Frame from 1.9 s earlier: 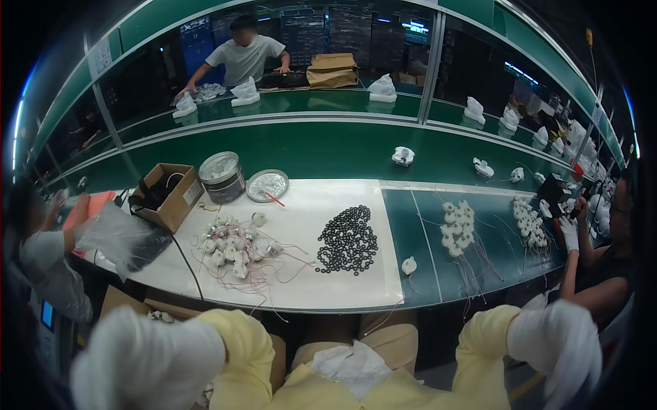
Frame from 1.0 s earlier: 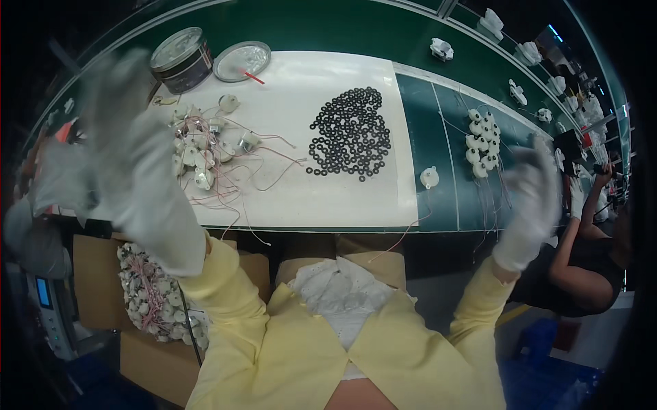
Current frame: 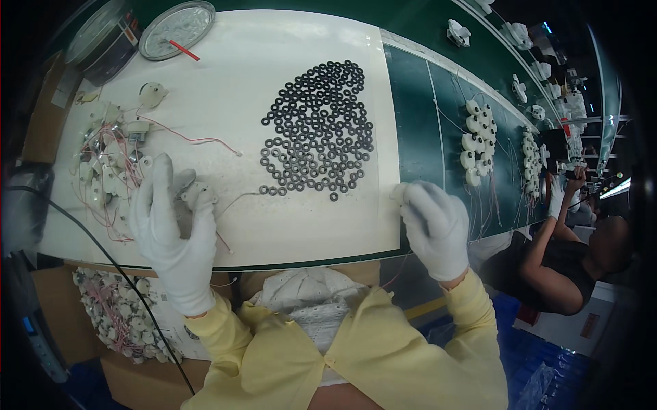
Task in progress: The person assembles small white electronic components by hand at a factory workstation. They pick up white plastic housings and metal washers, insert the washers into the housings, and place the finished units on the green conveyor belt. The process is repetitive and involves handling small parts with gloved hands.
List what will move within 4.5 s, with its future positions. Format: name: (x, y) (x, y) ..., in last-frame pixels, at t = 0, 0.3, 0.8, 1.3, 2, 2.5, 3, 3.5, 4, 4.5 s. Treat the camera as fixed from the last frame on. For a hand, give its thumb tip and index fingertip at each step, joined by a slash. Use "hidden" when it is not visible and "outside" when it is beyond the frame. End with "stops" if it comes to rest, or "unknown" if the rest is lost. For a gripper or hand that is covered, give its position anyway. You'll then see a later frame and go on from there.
white geared motor with wires: (403, 195) (402, 191) (399, 185) (375, 177) (375, 197) (371, 188) (411, 184) (473, 193) (481, 183) (485, 192)
white geared motor with wires: (197, 195) (205, 194) (204, 198) (204, 199) (203, 198) (202, 193) (206, 193) (203, 197) (148, 222) (434, 264)
left hand: (200, 196)/(169, 156) (211, 192)/(195, 161) (210, 196)/(196, 165) (206, 198)/(191, 165) (211, 197)/(193, 165) (210, 192)/(193, 164) (209, 193)/(192, 165) (212, 194)/(195, 162) (149, 217)/(127, 193) (409, 288)/(428, 258)
right hand: (399, 211)/(408, 183) (394, 202)/(405, 169) (405, 188)/(397, 162) (372, 193)/(374, 164) (369, 208)/(389, 197) (372, 193)/(381, 183) (436, 173)/(444, 149) (458, 193)/(474, 175) (480, 197)/(489, 180) (471, 220)/(421, 204)

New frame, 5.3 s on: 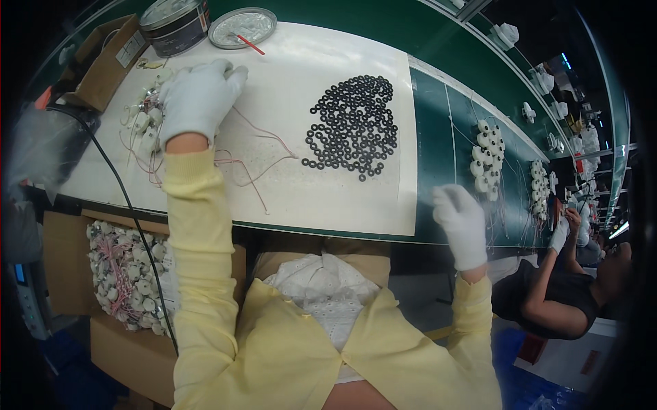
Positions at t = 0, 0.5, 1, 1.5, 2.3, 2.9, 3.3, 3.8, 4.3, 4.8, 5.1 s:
white geared motor with wires: (431, 202) (425, 185) (416, 183) (409, 172) (402, 182) (403, 177) (399, 164) (407, 180) (407, 175) (404, 176) (401, 178)
white geared motor with wires: (230, 76) (252, 148) (265, 168) stops
left hand: (236, 73)/(223, 71) (250, 123)/(244, 110) (281, 160)/(264, 140) (283, 159)/(266, 140) (279, 159)/(265, 136) (278, 160)/(265, 137) stops
right hand: (436, 189)/(432, 194) (417, 171)/(428, 174) (415, 181)/(418, 173) (412, 171)/(409, 157) (399, 198)/(398, 162) (400, 184)/(400, 167) (395, 169)/(396, 152) (404, 187)/(412, 173) (403, 178)/(406, 171) (398, 184)/(409, 172) (392, 186)/(400, 169)

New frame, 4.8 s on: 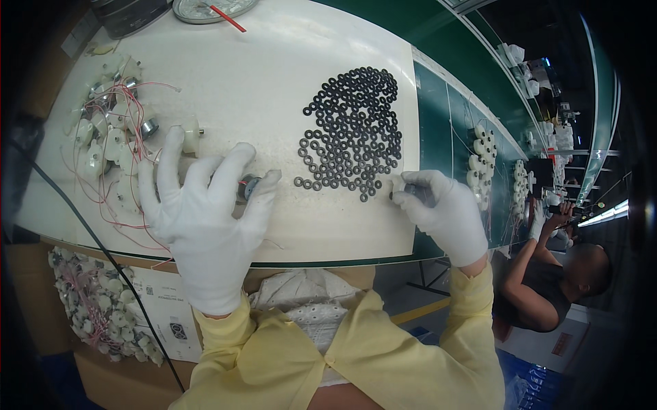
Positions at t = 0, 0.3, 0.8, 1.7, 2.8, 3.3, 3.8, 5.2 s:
white geared motor with wires: (402, 188) (399, 191) (404, 190) (443, 221) hidden hidden hidden hidden
white geared motor with wires: (248, 187) (246, 186) (248, 187) (238, 182) (412, 278) (465, 262) (419, 207) (398, 183)
white geared motor with wires: hidden hidden hidden hidden (158, 186) (182, 160) (200, 142) (246, 178)
small black washer: (391, 195) hidden hidden (447, 215) hidden hidden hidden hidden
left hand: (260, 177)/(244, 152) (264, 176)/(244, 153) (265, 176)/(247, 154) (258, 170)/(230, 154) (409, 249)/(410, 213) (183, 126)/(138, 105) (211, 122)/(192, 104) (257, 169)/(244, 154)
right hand: (396, 198)/(407, 183) (389, 200)/(399, 181) (393, 205)/(403, 184) (451, 234)/(456, 221) (444, 213)/(393, 246) (493, 230)/(444, 238) (403, 213)/(421, 196) (398, 180)/(393, 169)

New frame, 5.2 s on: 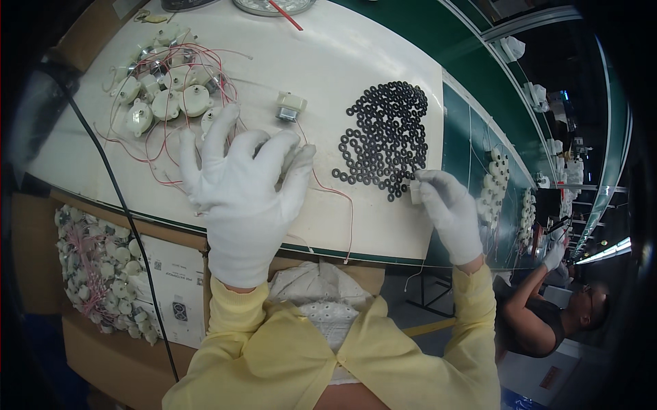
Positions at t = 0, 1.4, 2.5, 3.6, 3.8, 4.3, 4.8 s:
white geared motor with wires: (420, 191) (434, 207) hidden hidden hidden hidden hidden
white geared motor with wires: (293, 160) (274, 153) (442, 283) (431, 214) (426, 214) (415, 199) (409, 195)
white geared motor with wires: (291, 106) (291, 106) hidden (312, 126) (310, 138) (302, 155) (303, 153)
left hand: (300, 156)/(290, 139) (277, 154)/(275, 133) (430, 186)/(438, 140) (318, 126)/(303, 109) (310, 139)/(306, 120) (299, 158)/(300, 132) (302, 156)/(300, 129)
right hand: (421, 188)/(416, 178) (434, 205)/(441, 202) (463, 227)/(415, 271) (444, 214)/(450, 199) (422, 216)/(428, 199) (415, 205)/(410, 179) (396, 201)/(404, 190)

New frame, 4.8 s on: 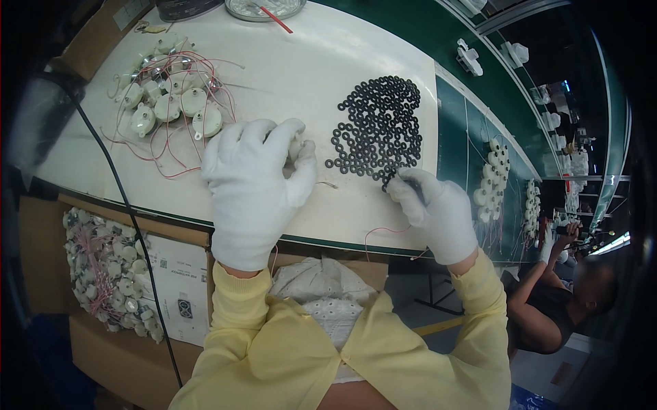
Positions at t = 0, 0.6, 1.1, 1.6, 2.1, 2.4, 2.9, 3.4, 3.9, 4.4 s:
white geared motor with wires: (404, 187) (405, 215) (432, 215) (509, 222) (492, 207) (486, 201) hidden hidden hidden hidden
white geared motor with wires: (297, 149) (293, 148) (285, 147) (279, 152) (269, 161) (351, 158) (445, 247) (454, 248) (473, 258) (422, 199)
left hand: (296, 152)/(293, 126) (295, 149)/(291, 126) (284, 147)/(283, 123) (287, 160)/(280, 127) (290, 166)/(279, 129) (344, 174)/(378, 132) (433, 270)/(467, 222) (331, 66)/(330, 31) (179, 44)/(177, 28) (205, 120)/(202, 105)
right hand: (393, 193)/(400, 181) (405, 214)/(412, 199) (419, 218)/(434, 202) (501, 224)/(503, 208) (491, 213)/(495, 199) (497, 207)/(501, 193) (520, 217)/(520, 197) (489, 213)/(450, 211) (498, 249)/(455, 227) (426, 211)/(427, 186)

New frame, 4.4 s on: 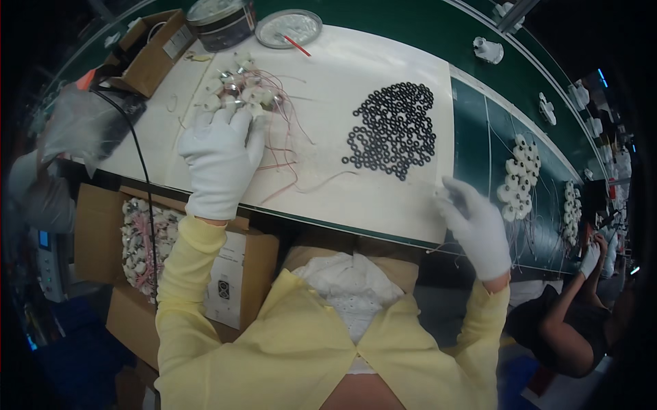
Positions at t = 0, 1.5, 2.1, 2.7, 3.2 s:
white geared motor with wires: (442, 195) (423, 178) (436, 189) (417, 185) (423, 198)
white geared motor with wires: (244, 115) (282, 158) stops
left hand: (253, 124)/(250, 113) (294, 160)/(287, 141) (292, 161)/(286, 140) (292, 159)/(286, 139) (288, 158)/(283, 139)
right hand: (447, 207)/(450, 184) (425, 189)/(421, 164) (439, 199)/(433, 177) (417, 194)/(421, 176) (421, 212)/(430, 199)

